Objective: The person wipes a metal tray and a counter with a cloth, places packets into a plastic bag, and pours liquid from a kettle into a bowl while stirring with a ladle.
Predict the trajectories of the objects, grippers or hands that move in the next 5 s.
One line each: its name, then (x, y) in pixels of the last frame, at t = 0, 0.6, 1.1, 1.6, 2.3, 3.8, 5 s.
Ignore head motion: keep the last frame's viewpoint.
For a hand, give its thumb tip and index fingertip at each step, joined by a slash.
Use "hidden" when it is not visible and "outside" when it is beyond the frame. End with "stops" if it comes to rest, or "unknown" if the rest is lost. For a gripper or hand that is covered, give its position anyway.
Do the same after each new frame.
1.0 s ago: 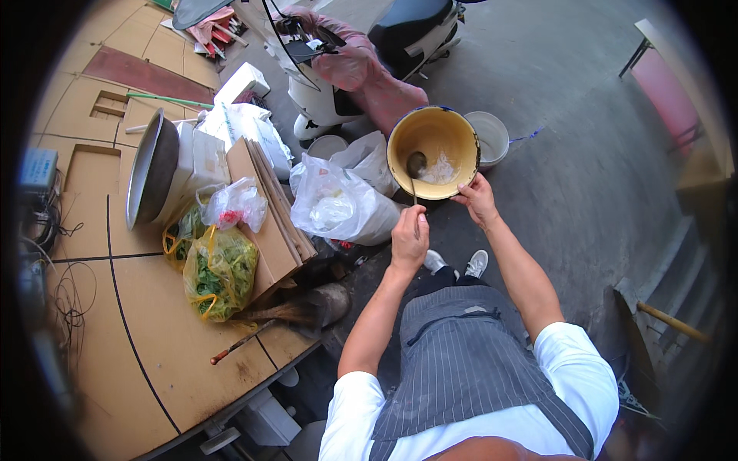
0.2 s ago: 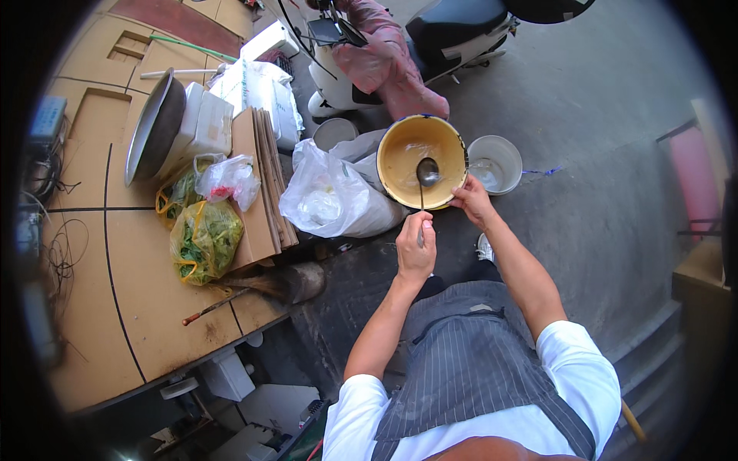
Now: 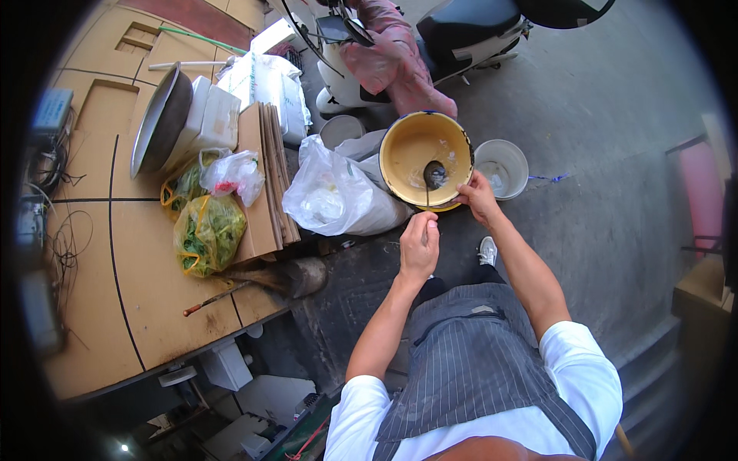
yellow enamel bowl: (426, 159) (428, 157) (440, 153) (454, 138) (444, 154) (436, 185) (445, 191)
metal ladle: (430, 187) (422, 166) (417, 149) (405, 140) (332, 269) (358, 278) (370, 271)
left hand: (432, 218)/(433, 215) (381, 161)/(389, 164) (394, 158)/(399, 161) (368, 161)/(380, 161) (312, 298)/(319, 294) (339, 302)/(344, 302) (351, 293)/(356, 294)
right hand: (459, 185)/(459, 176) (459, 177)/(463, 173) (470, 172)/(473, 168) (479, 164)/(480, 156) (465, 175)/(465, 169) (452, 199)/(453, 196) (462, 204)/(464, 204)

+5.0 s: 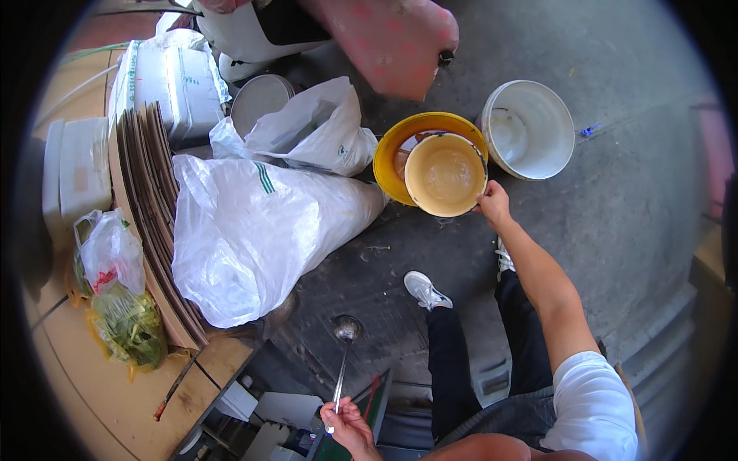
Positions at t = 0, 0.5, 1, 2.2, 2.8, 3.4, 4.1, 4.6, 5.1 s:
yellow enamel bowl: (445, 174) (434, 173) (437, 159) (432, 128) (430, 117) (486, 124) (470, 143) (267, 429) (237, 434)
metal ladle: (344, 360) (334, 359) (346, 261) (422, 183) (405, 208) hidden hidden outside outside
left hand: (323, 413)/(331, 406) (313, 414)/(322, 407) (329, 329)/(336, 314) (427, 197)/(433, 193) (434, 263)/(432, 255) (414, 353)/(415, 348) outside outside outside
right hand: (476, 195)/(480, 194) (466, 195)/(470, 193) (477, 187)/(483, 187) (498, 176)/(496, 167) (522, 167)/(518, 155) (573, 197)/(579, 173) (554, 167)/(553, 141) (296, 436)/(286, 425) (249, 437)/(246, 431)

